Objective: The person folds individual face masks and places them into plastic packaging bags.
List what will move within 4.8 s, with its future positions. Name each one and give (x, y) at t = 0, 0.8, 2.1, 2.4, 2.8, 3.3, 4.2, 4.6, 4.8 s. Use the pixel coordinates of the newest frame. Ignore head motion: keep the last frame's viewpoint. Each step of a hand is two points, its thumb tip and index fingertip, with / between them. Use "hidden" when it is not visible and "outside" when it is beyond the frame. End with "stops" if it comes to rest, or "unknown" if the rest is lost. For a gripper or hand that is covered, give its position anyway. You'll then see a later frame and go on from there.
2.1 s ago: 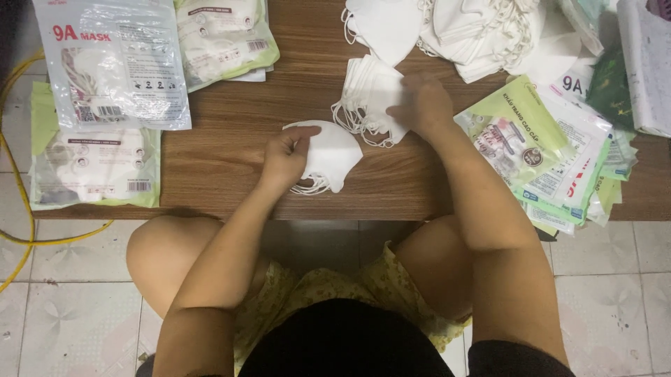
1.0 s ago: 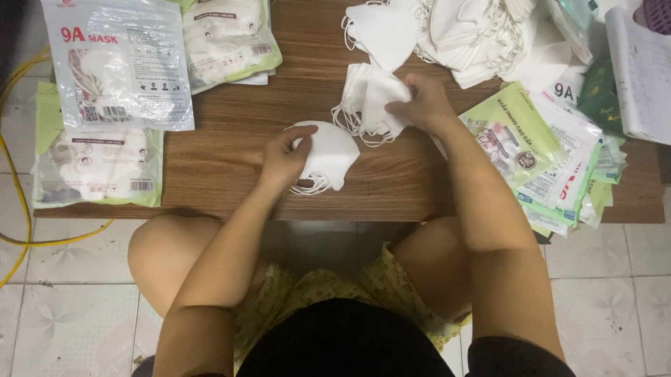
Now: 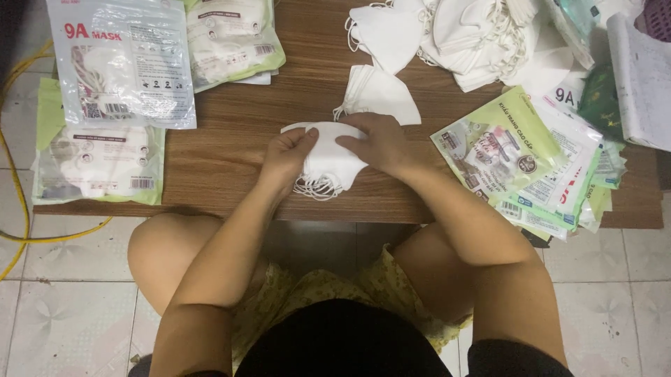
stack of white face masks: (327, 157) (316, 148) (332, 153) (333, 152) (332, 152) (332, 152) (328, 156) (318, 146) (329, 155)
small stack of white face masks: (377, 94) (377, 94) (398, 98) (432, 75) stops
white face mask: (338, 153) (357, 139) hidden hidden hidden hidden hidden hidden hidden
white face mask: hidden hidden hidden hidden hidden (427, 77) (344, 146) (351, 120) (343, 147)
left hand: (312, 131)/(318, 136) (302, 123)/(314, 129) (301, 125)/(308, 129) (306, 127)/(311, 132) (306, 129)/(311, 132) (311, 134)/(310, 130) (308, 125)/(316, 125) (297, 121)/(308, 119) (302, 125)/(311, 122)
right hand: (338, 138)/(340, 123) (368, 115)/(366, 111) (399, 108)/(406, 74) (429, 92)/(456, 54) (432, 89)/(452, 54) (441, 75)/(448, 63) (346, 133)/(342, 113) (365, 100)/(363, 91) (351, 127)/(353, 117)

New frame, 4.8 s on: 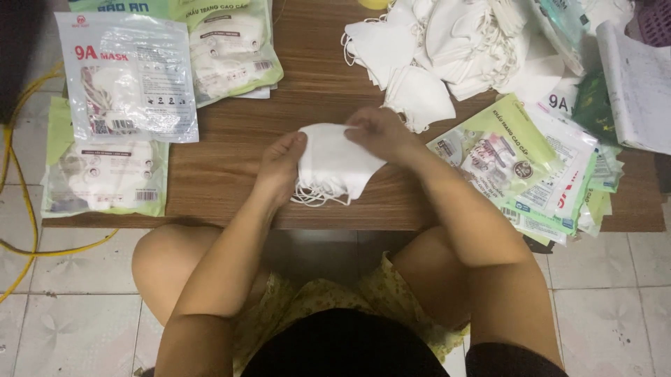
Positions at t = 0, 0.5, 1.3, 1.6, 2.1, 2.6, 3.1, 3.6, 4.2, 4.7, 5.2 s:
white face mask: hidden hidden (417, 89) (406, 89) (342, 151) (363, 134) (338, 157) hidden hidden hidden hidden
white face mask: hidden hidden hidden hidden hidden hidden hidden hidden (404, 94) (353, 131) (327, 153)
left hand: (300, 138)/(308, 135) (302, 136)/(308, 130) (309, 152)/(318, 135) (308, 151)/(315, 141) (306, 133)/(315, 135) (301, 134)/(309, 137) (309, 138)/(313, 140) (303, 148)/(304, 147) (302, 140)/(299, 125) (297, 133)/(304, 127) (303, 133)/(310, 130)
right hand: (347, 139)/(349, 129) (408, 102)/(411, 93) (432, 91)/(441, 82) (433, 85)/(438, 68) (357, 136)/(362, 125) (376, 120)/(382, 112) (365, 125)/(365, 121) (413, 113)/(429, 85) (421, 102)/(425, 88) (362, 141)/(364, 113) (332, 155)/(335, 134)

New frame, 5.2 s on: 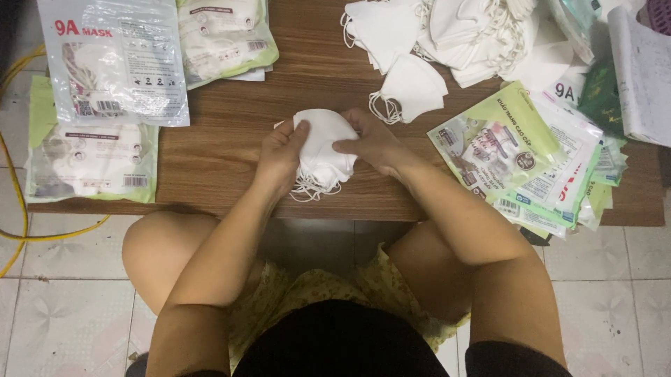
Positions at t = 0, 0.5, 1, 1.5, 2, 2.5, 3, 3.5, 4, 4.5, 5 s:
stack of white face masks: (322, 151) (326, 149) (330, 152) (330, 152) (331, 153) (331, 150) (326, 138) (328, 148) (332, 145) (343, 146) (335, 145)
white face mask: hidden hidden (411, 81) (379, 100) hidden hidden hidden hidden hidden hidden hidden
white face mask: hidden hidden hidden hidden hidden hidden (415, 75) (341, 136) (337, 139) hidden hidden
white face mask: hidden hidden hidden hidden hidden hidden hidden hidden hidden (411, 89) (399, 97)
left hand: (303, 123)/(309, 120) (303, 130)/(308, 121) (306, 145)/(321, 133) (311, 133)/(316, 129) (306, 131)/(309, 132) (307, 128)/(308, 123) (291, 106)/(301, 106) (308, 114)/(318, 115) (305, 121)/(315, 114) (311, 124)/(323, 119) (303, 120)/(313, 118)
right hand: (332, 147)/(336, 124) (421, 99)/(436, 71) (422, 98)/(434, 74) (403, 90)/(406, 79) (391, 94)/(391, 91) (415, 98)/(432, 70) (436, 64)/(444, 61) (356, 121)/(360, 109) (354, 118)/(354, 116) (417, 106)/(434, 67) (411, 92)/(414, 85)

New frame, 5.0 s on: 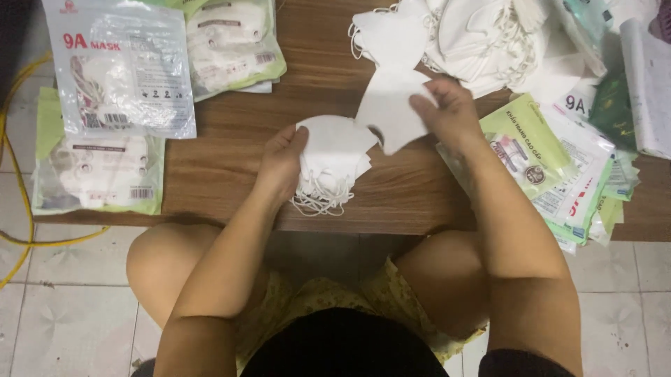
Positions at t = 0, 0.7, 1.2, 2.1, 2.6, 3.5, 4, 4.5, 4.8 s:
stack of white face masks: (332, 154) (330, 165) (342, 155) (338, 161) (337, 162) (332, 167) (338, 171) (295, 116) (294, 119)
bunch of white face masks: hidden hidden hidden hidden hidden hidden hidden (319, 189) (347, 154)
white face mask: (395, 107) (346, 153) hidden hidden hidden hidden hidden hidden hidden
white face mask: hidden (414, 97) (404, 93) (404, 127) (395, 132) (356, 163) (350, 166) hidden hidden
left hand: (300, 129)/(310, 127) (308, 133)/(319, 130) (310, 134)/(319, 127) (313, 139)/(319, 136) (312, 140)/(318, 137) (314, 140)/(320, 136) (327, 146)/(331, 141) (250, 111)/(255, 98) (251, 113)/(257, 99)
right hand: (407, 102)/(411, 95) (362, 138)/(361, 136) (399, 101)/(403, 94) (413, 117)/(417, 109) (399, 128)/(402, 114) (354, 141)/(356, 138) (344, 143)/(346, 142) (316, 176)/(324, 162) (339, 170)/(329, 153)

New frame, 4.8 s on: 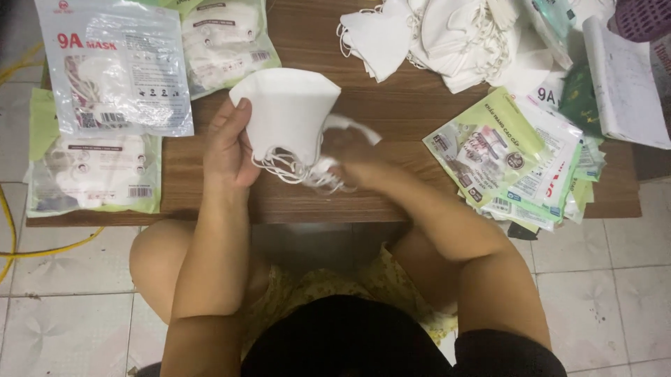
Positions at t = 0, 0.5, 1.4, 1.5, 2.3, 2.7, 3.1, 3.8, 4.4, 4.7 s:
stack of white face masks: (286, 113) (320, 143) (314, 145) (314, 148) (319, 162) (330, 157) (329, 156) (326, 155) (326, 156) (317, 150)
bunch of white face masks: (341, 147) (369, 107) stops
white face mask: hidden hidden (394, 114) (379, 128) (339, 163) hidden hidden hidden hidden hidden
white face mask: hidden hidden hidden hidden hidden hidden hidden hidden (392, 110) (378, 128)
left hand: (244, 107)/(249, 93) (295, 130)/(301, 121) (296, 130)/(300, 126) (296, 132)/(300, 127) (311, 141)/(316, 138) (305, 141)/(313, 134) (304, 142)/(311, 136) (302, 141)/(307, 134) (304, 137)/(306, 134) (295, 134)/(298, 131)
right hand: (330, 165)/(320, 148) (408, 119)/(385, 95) (393, 114)/(399, 96) (379, 124)/(383, 110) (326, 146)/(331, 141) (398, 115)/(404, 77) (398, 117)/(400, 83) (400, 121)/(400, 84) (396, 113)/(405, 89) (385, 118)/(386, 106)

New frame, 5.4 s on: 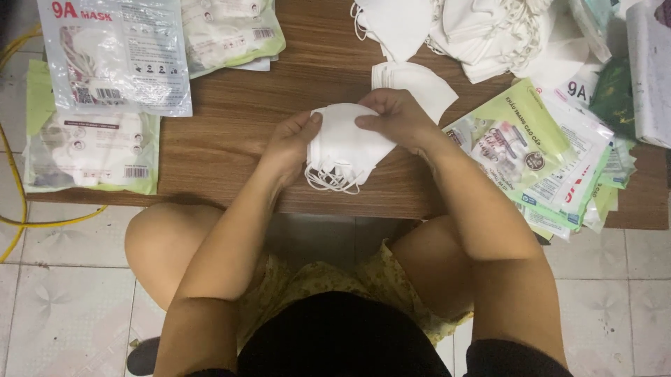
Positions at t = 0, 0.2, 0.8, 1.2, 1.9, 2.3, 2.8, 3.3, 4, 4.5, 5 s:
stack of white face masks: (335, 147) (336, 144) (323, 139) (337, 144) (344, 148) (343, 139) (337, 138) (331, 137) (342, 142) stops
white face mask: (350, 140) (349, 137) (361, 121) (348, 143) (352, 148) hidden hidden hidden hidden hidden hidden
white face mask: hidden hidden hidden hidden hidden hidden (406, 94) (383, 119) (347, 142) hidden hidden
left hand: (318, 115)/(328, 114) (316, 115)/(328, 114) (303, 109)/(315, 111) (310, 115)/(320, 114) (330, 132)/(335, 115) (317, 131)/(328, 119) (314, 131)/(327, 120) (320, 119)/(323, 118) (319, 124)/(316, 121) stops
right hand: (358, 121)/(359, 110) (355, 119)/(357, 106) (373, 97)/(371, 89) (352, 125)/(354, 119) (343, 121)/(348, 119) (413, 96)/(423, 62) (411, 100)/(427, 71) (386, 110)/(385, 93) (413, 96)/(415, 62) (414, 100)/(424, 63) (424, 82)/(425, 67)

